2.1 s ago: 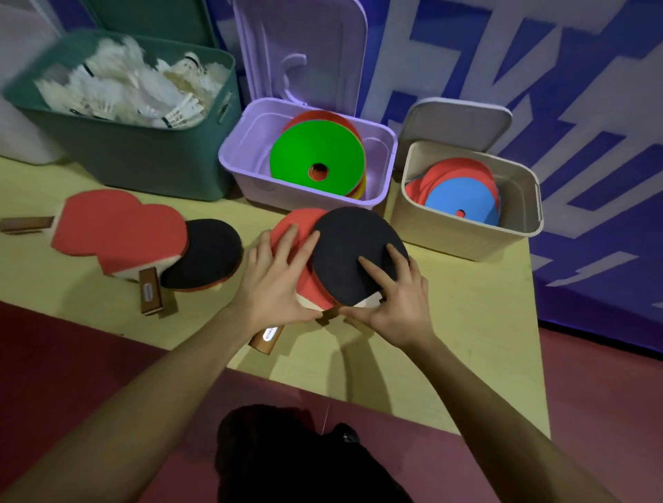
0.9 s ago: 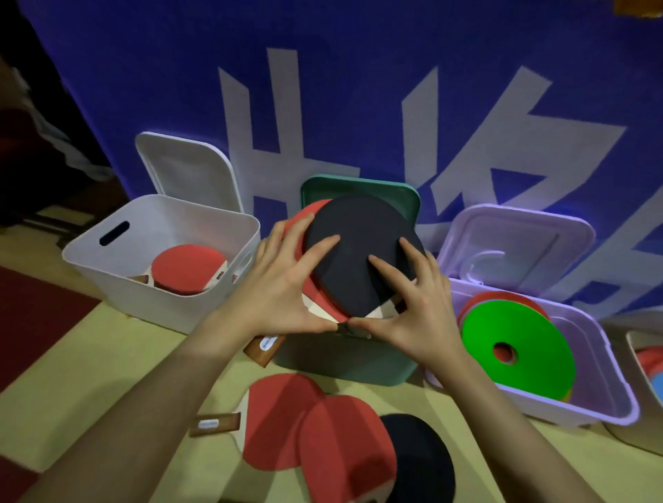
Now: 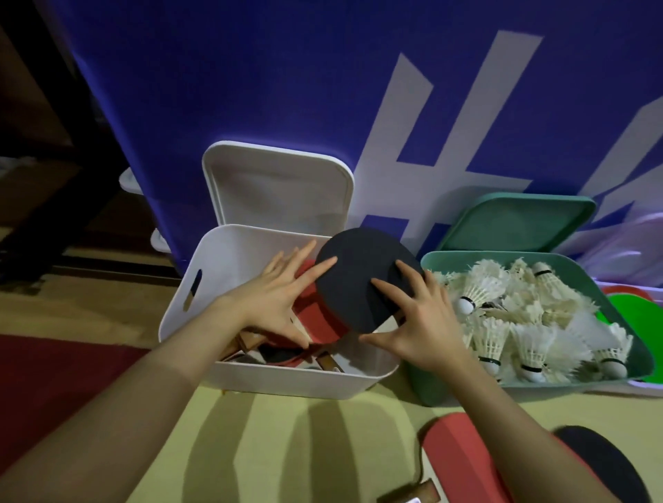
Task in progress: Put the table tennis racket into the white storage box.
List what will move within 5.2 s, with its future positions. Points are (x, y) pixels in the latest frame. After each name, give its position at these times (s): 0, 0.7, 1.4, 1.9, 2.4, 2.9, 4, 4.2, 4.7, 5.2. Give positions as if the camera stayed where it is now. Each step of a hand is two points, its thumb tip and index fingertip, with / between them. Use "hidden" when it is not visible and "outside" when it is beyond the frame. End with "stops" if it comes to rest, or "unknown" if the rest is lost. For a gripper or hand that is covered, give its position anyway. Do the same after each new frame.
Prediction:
red table tennis racket: (312, 309) (299, 340) (373, 372) hidden hidden hidden hidden hidden hidden hidden
black table tennis racket: (366, 278) (302, 305) (303, 309) (303, 309) (303, 309) (303, 309) hidden hidden hidden hidden
red table tennis racket: (457, 458) (457, 458) (457, 458) (452, 461) (439, 453) (439, 452) (359, 326) (308, 295) (288, 314) (291, 336)
red table tennis racket: (568, 465) (568, 465) (568, 465) (548, 483) (555, 471) (544, 476) (451, 326) (373, 291) (308, 279) (287, 297)
left hand: (313, 343)/(333, 254) (295, 312)/(290, 273) (527, 409)/(502, 370) (563, 492)/(532, 445) (505, 477)/(479, 431) outside/(465, 433) (425, 411)/(419, 295) (332, 361)/(337, 262) (293, 333)/(295, 251) (276, 316)/(280, 275)
right hand: (360, 334)/(373, 279) (306, 323)/(304, 280) (566, 421)/(550, 397) outside/(560, 465) outside/(557, 469) outside/(541, 469) (455, 411)/(454, 321) (372, 364)/(381, 286) (307, 335)/(320, 274) (305, 315)/(302, 285)

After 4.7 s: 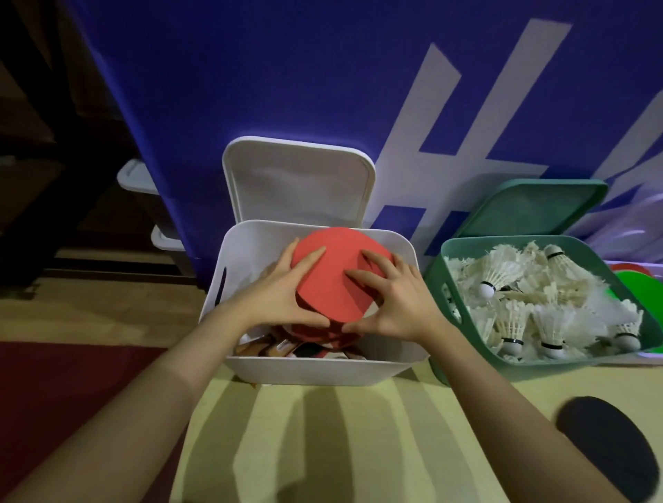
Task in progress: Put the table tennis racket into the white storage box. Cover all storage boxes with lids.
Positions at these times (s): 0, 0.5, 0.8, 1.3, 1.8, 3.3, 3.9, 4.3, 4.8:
red table tennis racket: (310, 306) (312, 327) (278, 300) (278, 300) (278, 300) (278, 300) hidden hidden hidden
red table tennis racket: (339, 272) (314, 290) (336, 314) stops
black table tennis racket: (611, 444) (611, 444) (611, 444) (611, 444) (592, 443) (543, 321) (346, 276) (339, 291) (343, 291)
left hand: (328, 325)/(324, 245) (306, 309)/(305, 268) (379, 284)/(376, 253) (625, 388)/(608, 351) (614, 459)/(577, 415) (570, 419)/(546, 326) (330, 322)/(340, 265) (325, 273)/(324, 239) (295, 173)/(259, 121)
right hand: (344, 326)/(348, 266) (333, 307)/(328, 277) (408, 298)/(403, 279) (659, 408)/(634, 382) (625, 456)/(623, 411) (584, 400)/(572, 330) (360, 319)/(357, 276) (364, 276)/(360, 250) (332, 190)/(358, 145)

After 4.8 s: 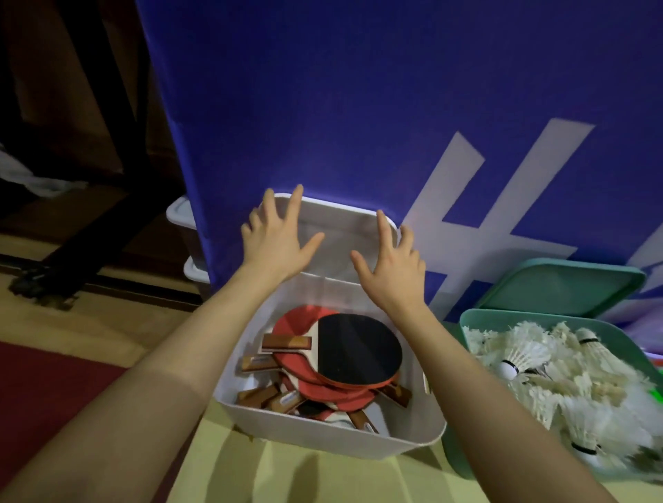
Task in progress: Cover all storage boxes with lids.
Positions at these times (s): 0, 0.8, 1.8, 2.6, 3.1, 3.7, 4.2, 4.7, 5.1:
large white box lid: (331, 236) (322, 220) (340, 327) (348, 339) (327, 332) (328, 336) (333, 341) stops
left hand: (320, 231)/(294, 182) (270, 180)/(258, 143) (409, 447)/(405, 427) (315, 344)/(294, 300) (283, 338)/(256, 310) (282, 351)/(257, 322) (285, 353)/(263, 325) (290, 353)/(268, 318) (295, 344)/(276, 310)
right hand: (353, 250)/(382, 210) (346, 204)/(378, 168) (466, 409)/(462, 362) (403, 393)/(428, 370) (382, 364)/(394, 345) (391, 365)/(400, 349) (398, 368)/(407, 350) (383, 361)/(405, 334) (379, 343)/(399, 320)

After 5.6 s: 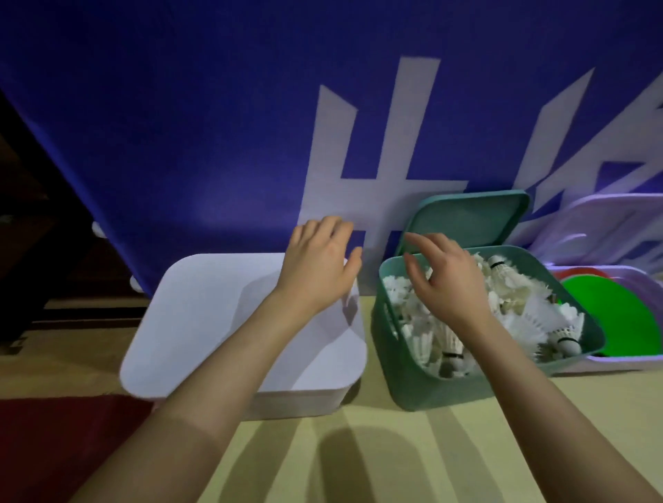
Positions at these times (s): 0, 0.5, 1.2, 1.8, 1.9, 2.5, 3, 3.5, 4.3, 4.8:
green box lid: (466, 219) (470, 220) (514, 184) (562, 230) (574, 238) (554, 311) (512, 326) (484, 313) (498, 313) (491, 315)
left hand: (356, 247)/(347, 231) (462, 225)/(446, 187) (515, 162)/(496, 114) (553, 225)/(539, 194) (570, 247)/(549, 216) (651, 379)/(617, 352) (564, 344)/(519, 313) (445, 292)/(411, 264) (483, 325)/(439, 297) (469, 330)/(425, 304)
right hand: (406, 253)/(407, 234) (513, 224)/(526, 184) (567, 168)/(609, 123) (617, 231)/(634, 187) (633, 239)/(635, 194) outside/(640, 288) (611, 345)/(608, 318) (557, 323)/(569, 309) (552, 306)/(547, 282) (540, 303)/(532, 280)

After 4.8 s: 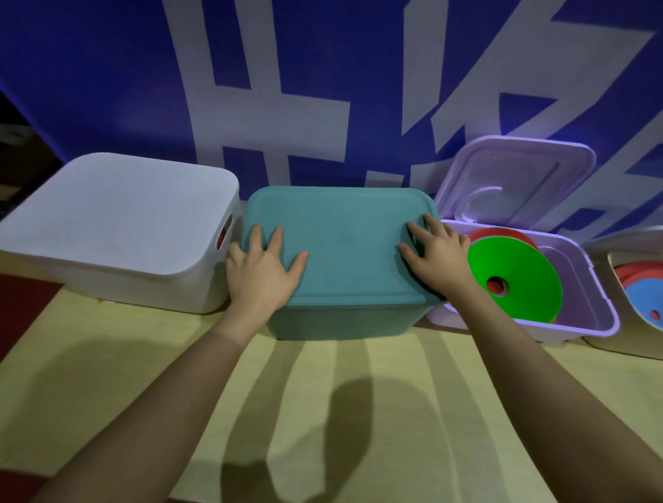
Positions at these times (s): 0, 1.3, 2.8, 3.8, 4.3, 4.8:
green box lid: (343, 245) (347, 239) (297, 231) stops
purple box lid with handle: (515, 183) (515, 183) (525, 177) (615, 229) (550, 295) (531, 297)
left hand: (304, 251)/(277, 222) (310, 214)/(293, 184) (512, 167)/(498, 131) (573, 226)/(558, 210) (596, 396)/(568, 341) (527, 273)/(514, 241)
right hand: (400, 243)/(410, 222) (388, 217)/(406, 193) (571, 181)/(597, 144) outside (654, 352)/(643, 327) (597, 338)/(615, 323)

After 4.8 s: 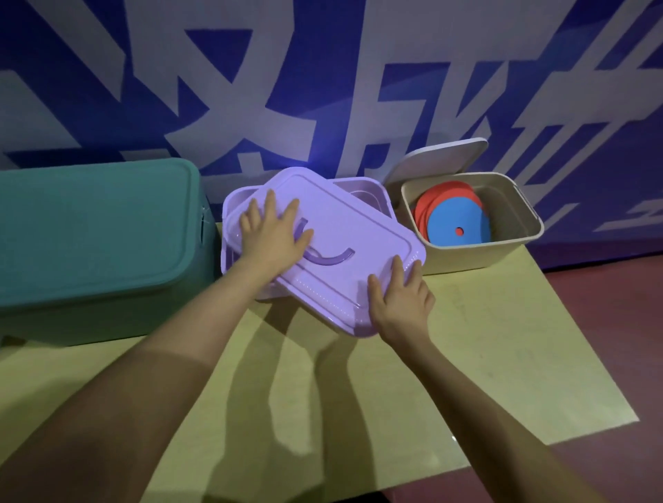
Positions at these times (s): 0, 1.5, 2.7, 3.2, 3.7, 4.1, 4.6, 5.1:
purple box lid with handle: (325, 249) (312, 227) (303, 232) stops
small grey-white box lid: (435, 162) (435, 162) (435, 162) (425, 164) (431, 161) (437, 149) (472, 158) (439, 207)
left hand: (308, 227)/(295, 196) (292, 235)/(268, 216) (425, 160)/(410, 148) (421, 156)/(412, 145) (434, 144)/(426, 141) (441, 115)/(437, 111) (525, 132)/(524, 124) (532, 241)/(498, 239)
right hand: (372, 275)/(398, 254) (356, 232)/(357, 207) (486, 163)/(480, 141) (481, 154)/(477, 132) (487, 143)/(480, 127) (490, 125)/(483, 114) (543, 143)/(528, 134) (538, 204)/(520, 198)

